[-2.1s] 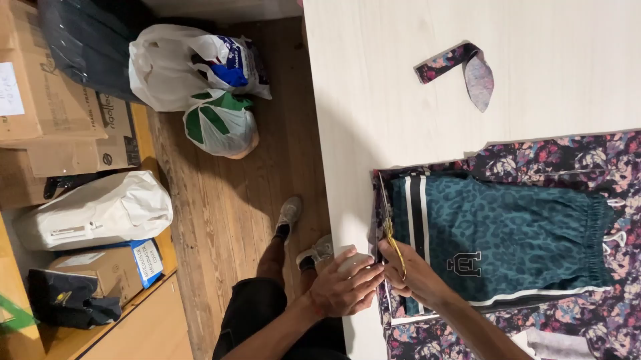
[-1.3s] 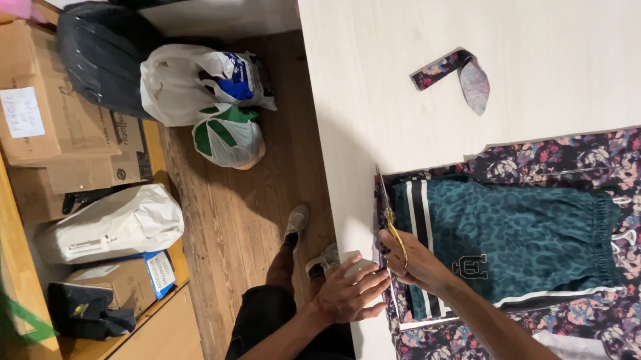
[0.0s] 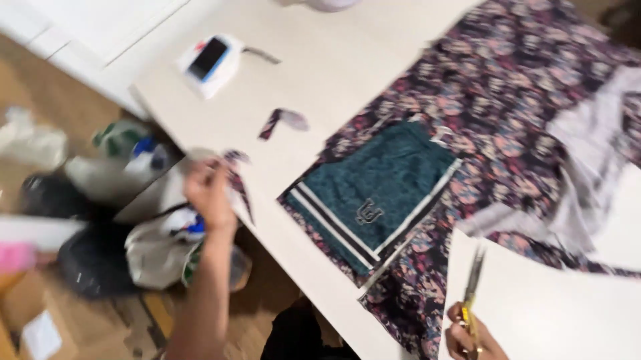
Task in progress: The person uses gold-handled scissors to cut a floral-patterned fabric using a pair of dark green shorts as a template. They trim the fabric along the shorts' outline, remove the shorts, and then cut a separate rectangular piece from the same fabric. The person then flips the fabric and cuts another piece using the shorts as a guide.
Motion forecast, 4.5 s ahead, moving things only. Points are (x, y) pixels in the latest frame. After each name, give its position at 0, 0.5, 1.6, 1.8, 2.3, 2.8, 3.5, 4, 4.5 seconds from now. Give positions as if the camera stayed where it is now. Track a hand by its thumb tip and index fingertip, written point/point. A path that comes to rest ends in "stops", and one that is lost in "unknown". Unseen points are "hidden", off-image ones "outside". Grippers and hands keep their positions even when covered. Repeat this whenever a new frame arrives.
gold-handled scissors: (468, 305) outside (579, 250) (548, 227) (525, 189) (514, 188) (520, 186) (514, 182) (512, 180)
thin floral fabric strip: (237, 182) (247, 101) stops
left hand: (225, 163)/(219, 163) (350, 119)/(345, 100) (440, 134)/(455, 125) (412, 163)/(419, 157) (427, 119)/(422, 103) (427, 113)/(431, 105) (486, 198)/(486, 177) (500, 211)/(495, 185) (506, 198)/(491, 170)
right hand: (450, 325)/(453, 325) outside (559, 268)/(561, 278) (550, 247)/(546, 261) (537, 196)/(551, 225) (532, 196)/(543, 215) (536, 196)/(556, 203) (527, 193)/(541, 206) (527, 192)/(537, 204)

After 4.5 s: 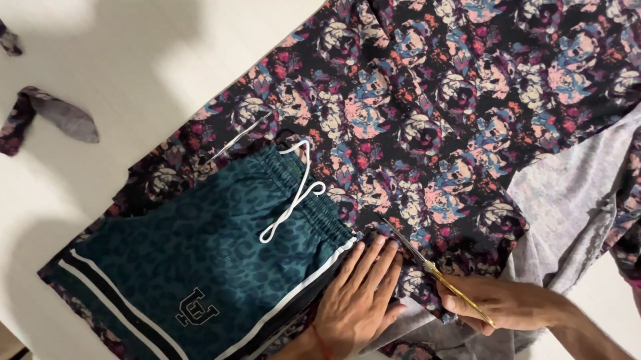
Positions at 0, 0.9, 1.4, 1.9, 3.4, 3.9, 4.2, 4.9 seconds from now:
gold-handled scissors: (431, 268) (431, 261) (432, 263) (433, 265) (423, 269) (422, 269) (425, 268) (420, 261)
left hand: (411, 309)/(401, 258) (413, 301)/(399, 250) (412, 301)/(400, 251) (412, 302)/(399, 252) (408, 300)/(399, 255) (406, 298)/(399, 255) (404, 297)/(398, 253) (401, 293)/(396, 259)
right hand: (443, 306)/(455, 317) (441, 296)/(462, 307) (442, 295)/(459, 309) (442, 299)/(457, 306) (432, 304)/(443, 318) (432, 302)/(446, 317) (430, 305)/(454, 316) (423, 295)/(446, 306)

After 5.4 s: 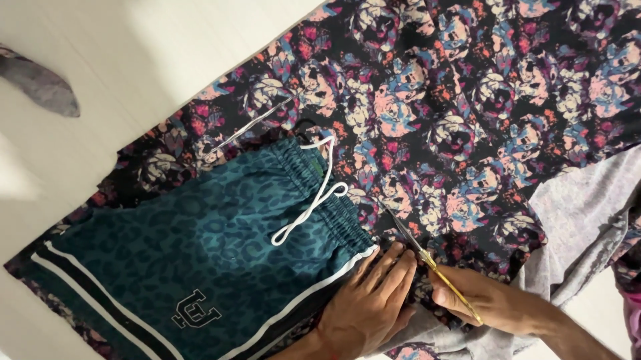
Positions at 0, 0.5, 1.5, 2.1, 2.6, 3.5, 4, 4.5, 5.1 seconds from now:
gold-handled scissors: (426, 258) (416, 247) (408, 231) (406, 227) (402, 217) (392, 198) (387, 188) (383, 182) (368, 164)
left hand: (414, 307)/(415, 260) (414, 305)/(415, 263) (412, 307)/(414, 265) (410, 307)/(414, 266) (412, 304)/(413, 266) (409, 300)/(413, 266) (405, 296)/(412, 262) (399, 292)/(409, 259) (404, 289)/(411, 257)
right hand: (434, 293)/(448, 307) (424, 284)/(441, 295) (411, 265)/(420, 280) (404, 260)/(414, 276) (409, 253)/(418, 268) (399, 231)/(414, 250) (397, 224)/(411, 242) (390, 218)/(405, 233) (373, 194)/(393, 216)

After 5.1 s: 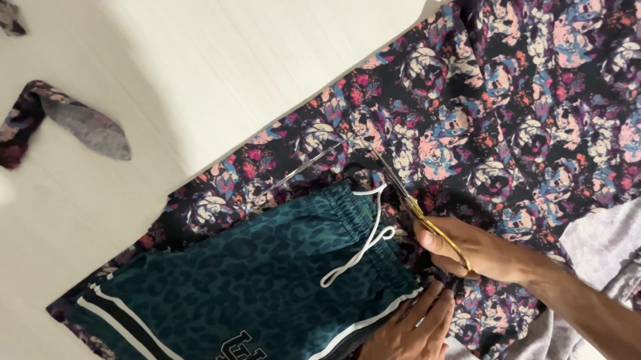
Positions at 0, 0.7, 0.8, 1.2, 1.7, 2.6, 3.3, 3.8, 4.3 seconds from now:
gold-handled scissors: (414, 206) (408, 195) (405, 188) (401, 182) (397, 176) (412, 191) outside outside outside
left hand: (448, 329)/(453, 297) (448, 332)/(453, 299) (448, 332)/(453, 299) (452, 332)/(453, 298) (450, 332)/(454, 300) (446, 343)/(454, 303) outside outside/(338, 346) outside/(294, 352)
right hand: (424, 239)/(437, 256) (416, 231)/(431, 244) (414, 218)/(433, 234) (412, 215)/(430, 229) (407, 206)/(422, 223) (427, 226)/(437, 238) unknown

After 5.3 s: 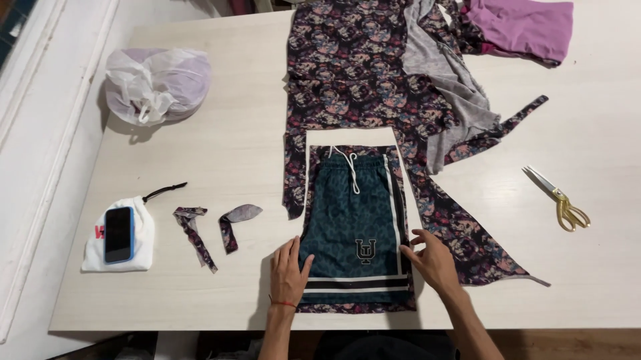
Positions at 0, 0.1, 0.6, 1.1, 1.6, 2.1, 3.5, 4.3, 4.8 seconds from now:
dark green shorts: (354, 229) (355, 229) (357, 227) (244, 230) (167, 242) (191, 234) (193, 240) stops
floral shorts-shaped fabric panel: (356, 151) (355, 151) (355, 226) stops
triangular floral fabric offcut: (464, 242) (464, 242) (464, 242) (464, 242) (464, 242) (464, 242) (460, 235) (476, 225) (465, 213)
left hand: (313, 256)/(298, 237) (311, 255)/(299, 238) (308, 245)/(309, 240) (223, 252)/(222, 241) (171, 242)/(146, 230) (214, 228)/(189, 220) (394, 243)/(385, 225) (449, 271)/(451, 266) (429, 257)/(426, 256)
right hand: (401, 247)/(413, 232) (393, 247)/(408, 232) (387, 227)/(390, 230) (254, 319)/(244, 291) (337, 314)/(329, 298) (363, 289)/(353, 280) (455, 288)/(448, 273) (507, 274)/(497, 274) (506, 243)/(503, 247)

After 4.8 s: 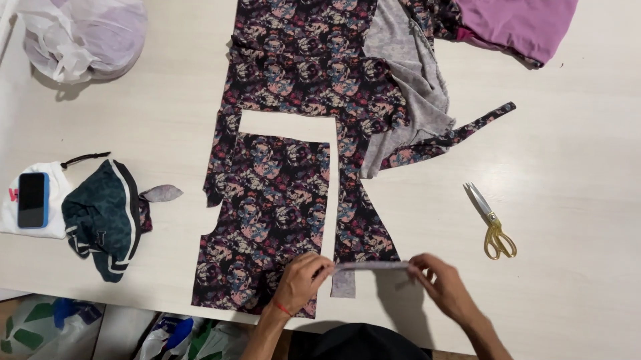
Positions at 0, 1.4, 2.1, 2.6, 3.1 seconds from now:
gold-handled scissors: (493, 221) (496, 221) (425, 219) (374, 176) (365, 174)
left hand: (332, 271)/(331, 269) (343, 181)/(336, 182) (342, 186)/(335, 178) (341, 181)/(345, 188) (344, 193)/(351, 190)
right hand: (409, 271)/(408, 273) (496, 246)/(507, 231) (437, 226)/(425, 240) (388, 177)/(401, 205) (377, 183)/(389, 190)

